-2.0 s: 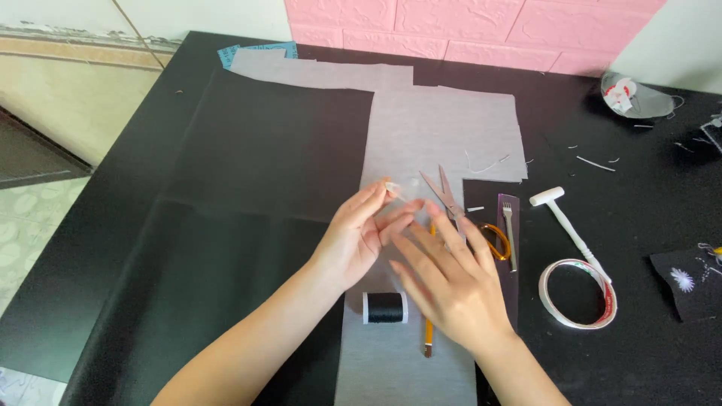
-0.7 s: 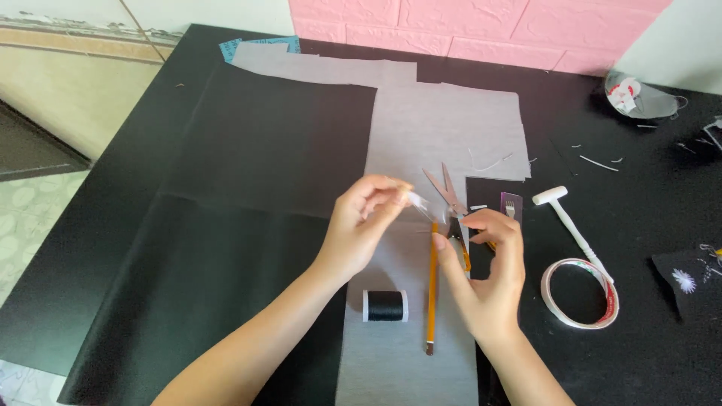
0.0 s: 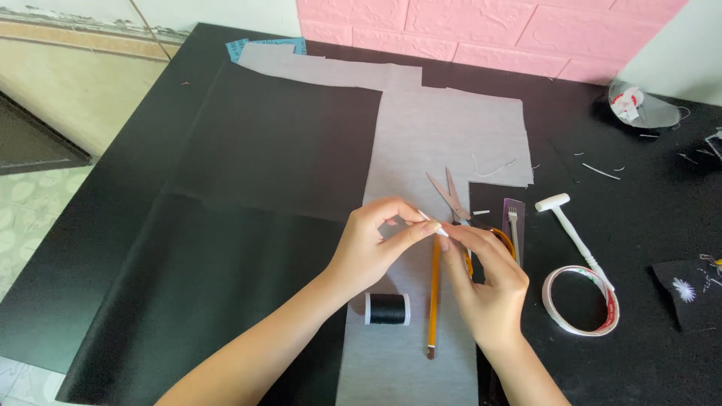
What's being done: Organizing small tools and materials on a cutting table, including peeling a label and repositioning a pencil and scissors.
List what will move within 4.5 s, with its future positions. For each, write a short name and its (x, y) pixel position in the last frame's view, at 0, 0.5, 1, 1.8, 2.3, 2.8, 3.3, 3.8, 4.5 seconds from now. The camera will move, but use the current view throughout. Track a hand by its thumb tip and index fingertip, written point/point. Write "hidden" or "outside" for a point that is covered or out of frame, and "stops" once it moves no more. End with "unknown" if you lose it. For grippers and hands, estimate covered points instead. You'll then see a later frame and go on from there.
small translucent white strip with tape: (438, 228) (439, 231) (447, 226) (441, 234) (438, 240) (438, 243) (440, 252) (437, 246) (436, 236)
left hand: (434, 227)/(424, 233) (438, 231)/(424, 238) (440, 234)/(445, 232) (438, 237)/(443, 221) (437, 240)/(440, 234) (433, 239)/(436, 232) (435, 245)/(438, 241) (437, 237)/(443, 235) (436, 229)/(442, 230)
right hand: (441, 244)/(443, 228) (440, 246)/(442, 231) (450, 242)/(449, 228) (448, 246)/(433, 233) (444, 248)/(430, 242) (454, 247)/(432, 240) (450, 256)/(430, 254) (449, 255)/(430, 241) (446, 244)/(458, 231)

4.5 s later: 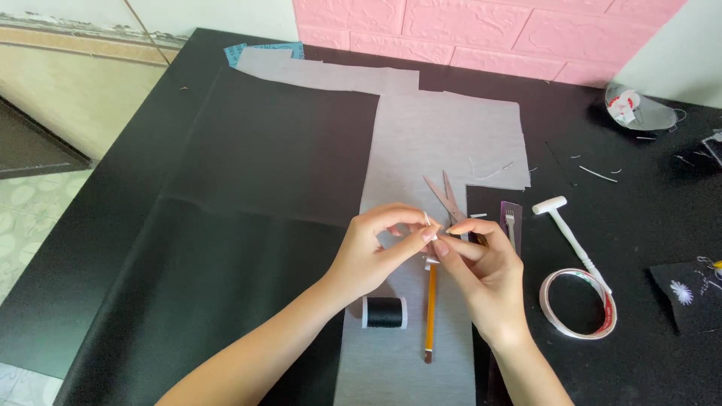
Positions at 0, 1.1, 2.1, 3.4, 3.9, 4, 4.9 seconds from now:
small translucent white strip with tape: (431, 239) (420, 221) (438, 238) (445, 226) stops
left hand: (431, 232)/(437, 233) (417, 214)/(424, 214) (432, 232)/(433, 233) (423, 226)/(434, 217) stops
right hand: (442, 247)/(453, 234) (433, 251)/(429, 228) (433, 249)/(437, 235) (453, 246)/(454, 240) (458, 247)/(458, 242) (454, 248)/(455, 243) (453, 247)/(452, 241)

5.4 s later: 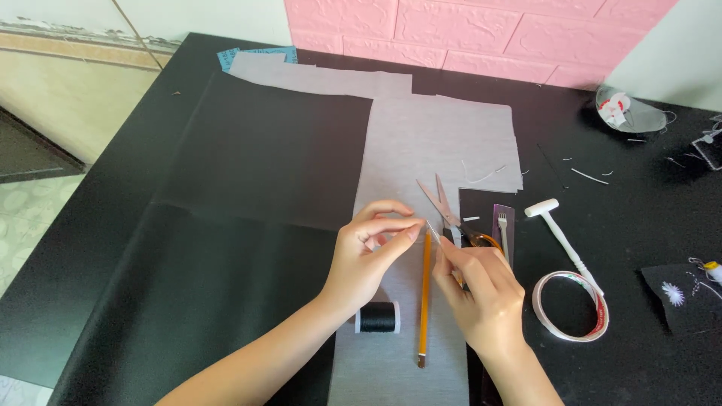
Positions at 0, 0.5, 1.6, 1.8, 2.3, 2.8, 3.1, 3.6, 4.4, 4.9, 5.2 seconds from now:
left hand: (414, 231)/(424, 223) (411, 228)/(422, 217) (414, 235)/(425, 224) (415, 234)/(424, 223) (413, 231)/(422, 219) (415, 234)/(425, 225) (414, 234)/(423, 224) (419, 235)/(424, 228) (419, 234)/(421, 234) (419, 236)/(414, 238) (414, 227)/(417, 216)
right hand: (443, 252)/(442, 246) (445, 252)/(443, 248) (443, 251)/(442, 249) (444, 250)/(443, 248) (442, 252)/(440, 253) (442, 253)/(440, 251) (442, 253)/(440, 251) (439, 253)/(439, 242) (437, 254)/(420, 245) (433, 252)/(420, 242) (442, 247)/(432, 245)

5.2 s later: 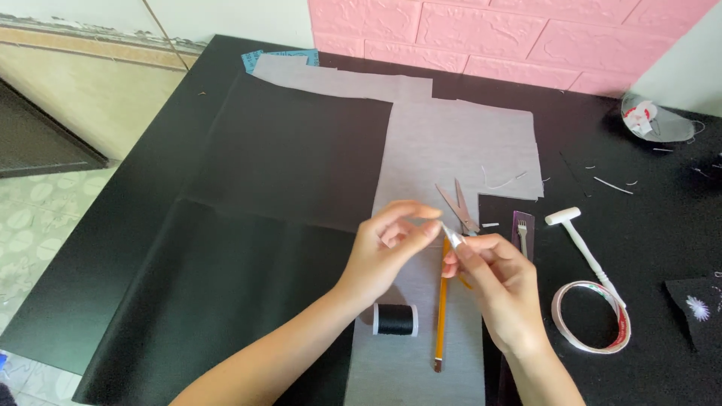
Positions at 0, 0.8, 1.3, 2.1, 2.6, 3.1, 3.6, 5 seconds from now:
left hand: (436, 230)/(438, 220) (432, 228)/(440, 222) (433, 231)/(442, 225) (428, 228)/(426, 203) (432, 230)/(431, 209) (432, 232)/(431, 213) (432, 233)/(432, 216) (436, 234)/(440, 223)
right hand: (463, 251)/(452, 249) (461, 250)/(456, 256) (462, 249)/(457, 255) (463, 251)/(459, 257) (465, 249)/(459, 255) (469, 245)/(464, 250) stops

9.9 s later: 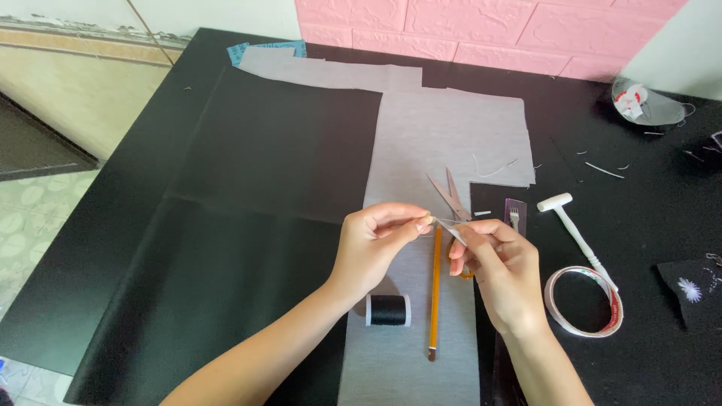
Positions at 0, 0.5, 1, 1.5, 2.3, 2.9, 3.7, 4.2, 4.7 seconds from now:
left hand: (428, 223)/(429, 209) (429, 224)/(427, 207) (431, 226)/(430, 210) (430, 224)/(427, 208) (418, 227)/(411, 198) (419, 230)/(411, 206) (421, 232)/(411, 213) stops

